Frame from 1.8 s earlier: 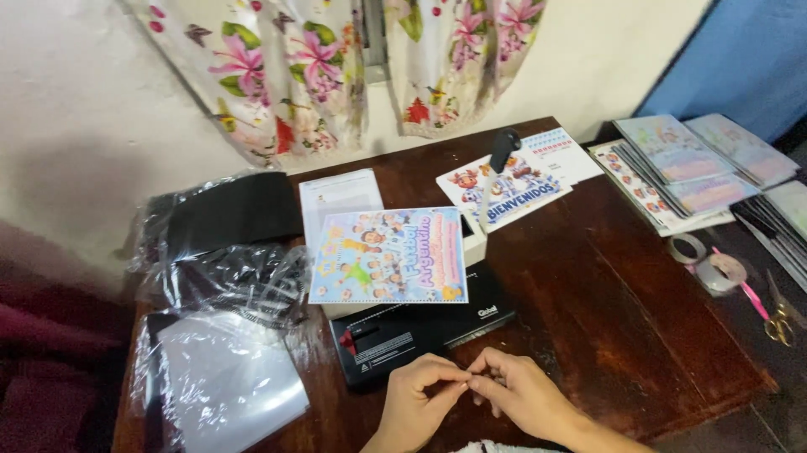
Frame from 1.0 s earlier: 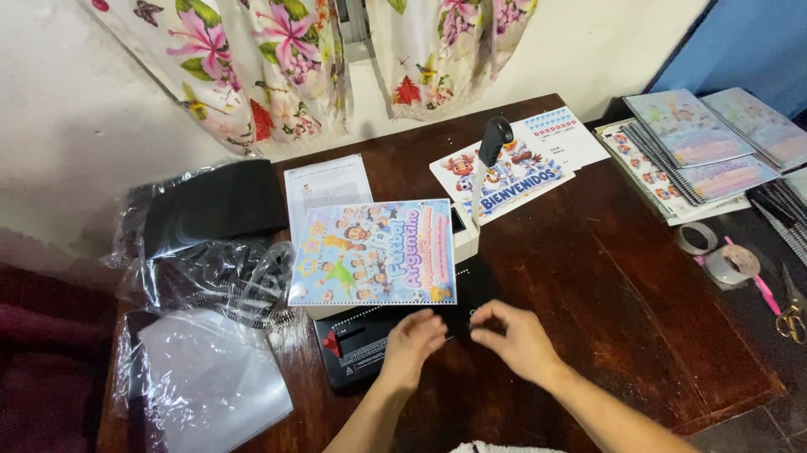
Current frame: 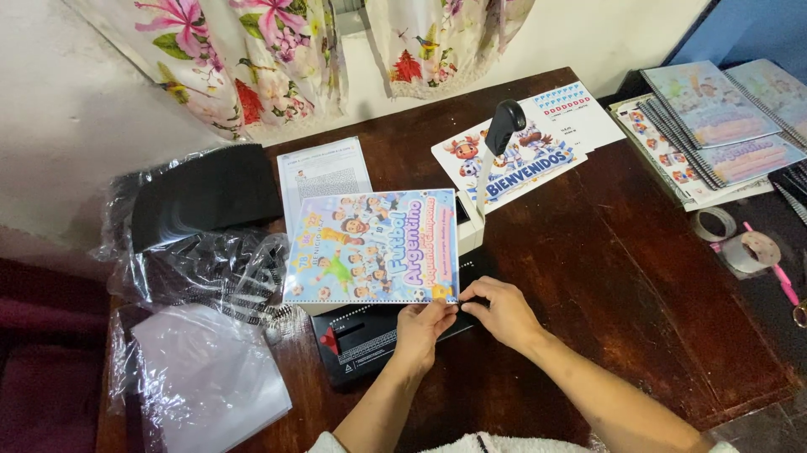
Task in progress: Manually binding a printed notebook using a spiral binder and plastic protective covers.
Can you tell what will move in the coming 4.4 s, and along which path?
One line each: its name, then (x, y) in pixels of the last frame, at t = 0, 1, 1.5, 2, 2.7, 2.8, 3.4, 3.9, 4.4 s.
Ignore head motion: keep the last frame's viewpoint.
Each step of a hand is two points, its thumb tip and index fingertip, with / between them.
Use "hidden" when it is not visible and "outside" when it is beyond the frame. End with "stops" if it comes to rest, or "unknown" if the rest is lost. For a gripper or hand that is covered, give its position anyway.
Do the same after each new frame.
black spiral binding coil: (536, 325) (533, 330) (532, 333) (531, 330) (532, 336) (532, 336) (525, 342) stops
left hand: (441, 299)/(445, 295) (441, 305)/(446, 303) (438, 304)/(443, 304) (449, 314)/(446, 305) (446, 313)/(449, 309) (446, 313)/(449, 310) (442, 308)/(445, 316) stops
right hand: (465, 309)/(464, 299) (461, 315)/(466, 312) (462, 316)/(465, 313) (461, 317)/(463, 313) (461, 312)/(462, 313) (461, 311)/(462, 313) (453, 321)/(456, 318) stops

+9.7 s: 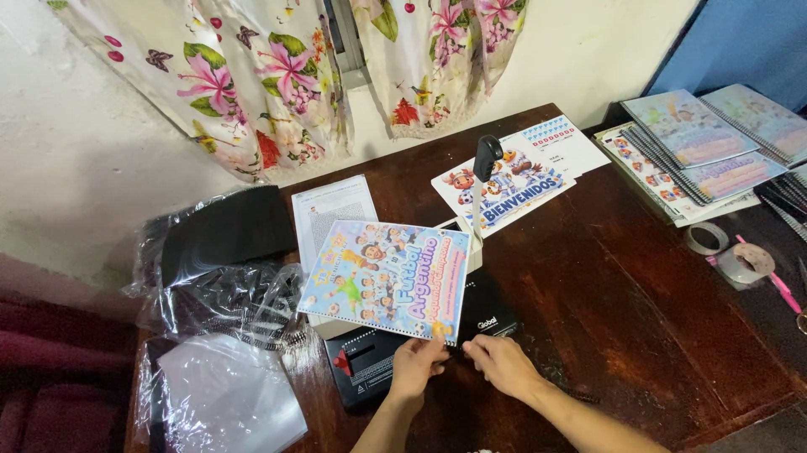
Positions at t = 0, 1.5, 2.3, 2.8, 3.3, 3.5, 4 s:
black spiral binding coil: (528, 370) hidden hidden (462, 351) stops

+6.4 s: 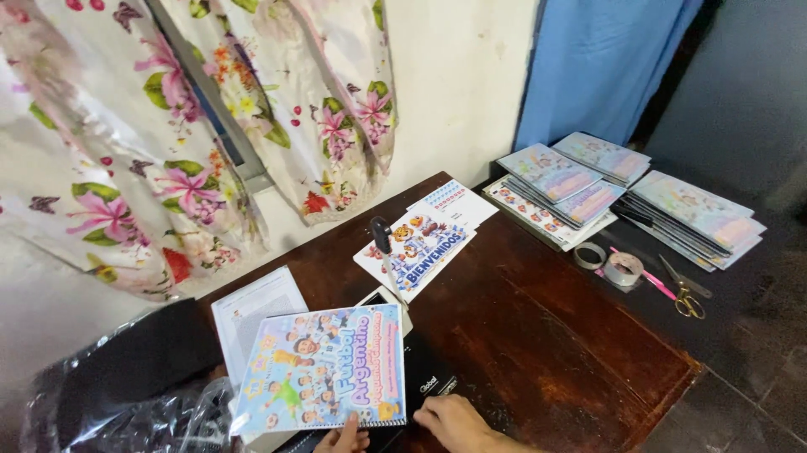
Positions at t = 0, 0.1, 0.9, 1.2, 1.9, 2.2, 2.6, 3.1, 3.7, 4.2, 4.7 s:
Fútbol Argentino printed notebook: (323, 367) (324, 367) (335, 367) stops
black spiral binding coil: (412, 422) (410, 417) (420, 416) (419, 416) (415, 412) (415, 405) (415, 410) (411, 413) (410, 412) (407, 412) (402, 409)
right hand: (415, 421)/(423, 421) (415, 421)/(425, 418) (425, 419)/(426, 403) (426, 415)/(424, 405) (425, 407)/(426, 395) (422, 407)/(425, 399) (424, 408)/(432, 410) (423, 416)/(427, 402) (425, 407)/(431, 413) (425, 419)/(427, 402) (430, 401)/(436, 411)

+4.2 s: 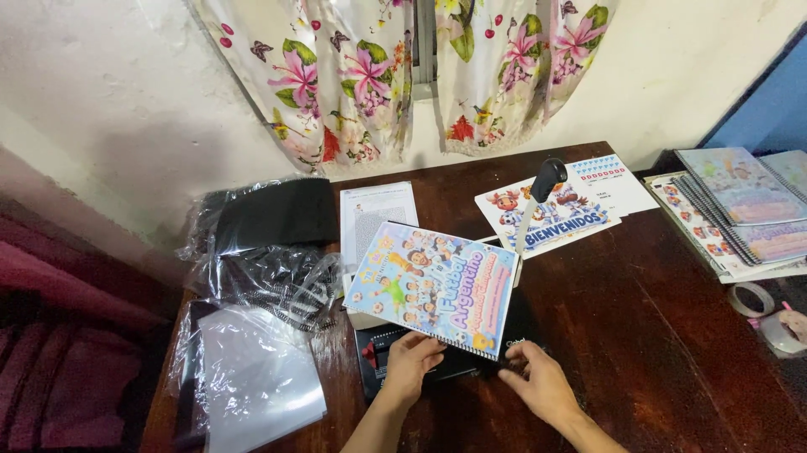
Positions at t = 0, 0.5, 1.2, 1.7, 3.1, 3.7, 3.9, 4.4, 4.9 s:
black spiral binding coil: (484, 355) (478, 350) (475, 352) (479, 347) (468, 349) (466, 348) stops
left hand: (434, 338)/(436, 331) (432, 329)/(433, 335) (428, 329)/(428, 331) (432, 320)/(431, 335) (425, 332)/(427, 333) (423, 325)/(424, 331) (421, 327)/(423, 332) stops
right hand: (500, 369)/(506, 356) (509, 357)/(510, 367) (509, 363)/(512, 360) (515, 351)/(518, 360) (505, 362)/(512, 357) stops

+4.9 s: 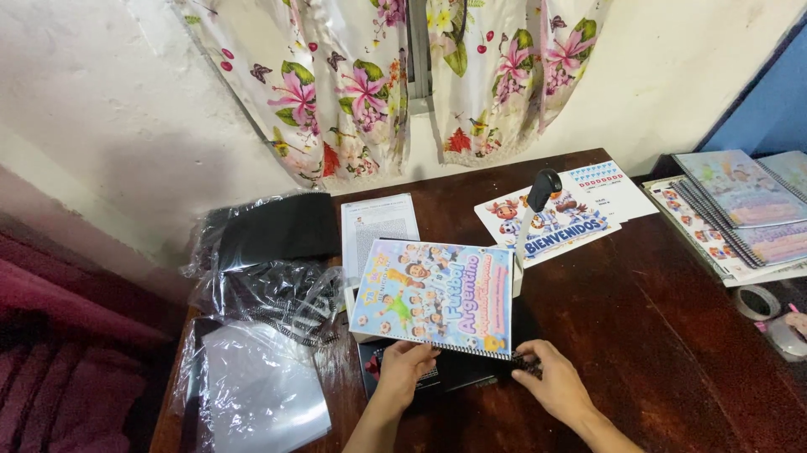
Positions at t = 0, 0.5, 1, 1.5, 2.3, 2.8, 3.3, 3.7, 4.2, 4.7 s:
black spiral binding coil: (467, 350) (462, 345) (461, 346) (459, 348) (453, 347) (451, 347) (448, 346) (446, 348) (443, 346) (437, 336)
left hand: (426, 342)/(429, 338) (426, 343)/(430, 341) (427, 338)/(429, 343) (423, 338)/(424, 351) (419, 333)/(421, 352) (423, 341)/(424, 342) (419, 341)/(421, 345) (417, 340)/(418, 347) (418, 333)/(420, 351) (414, 329)/(412, 332)
right hand: (514, 369)/(520, 352) (517, 358)/(522, 338) (520, 353)/(522, 340) (522, 352)/(522, 342) (517, 350)/(520, 342) (516, 355)/(522, 340) (518, 354)/(519, 342) (520, 355)/(521, 343) (521, 342)/(527, 342) (510, 337)/(524, 335)

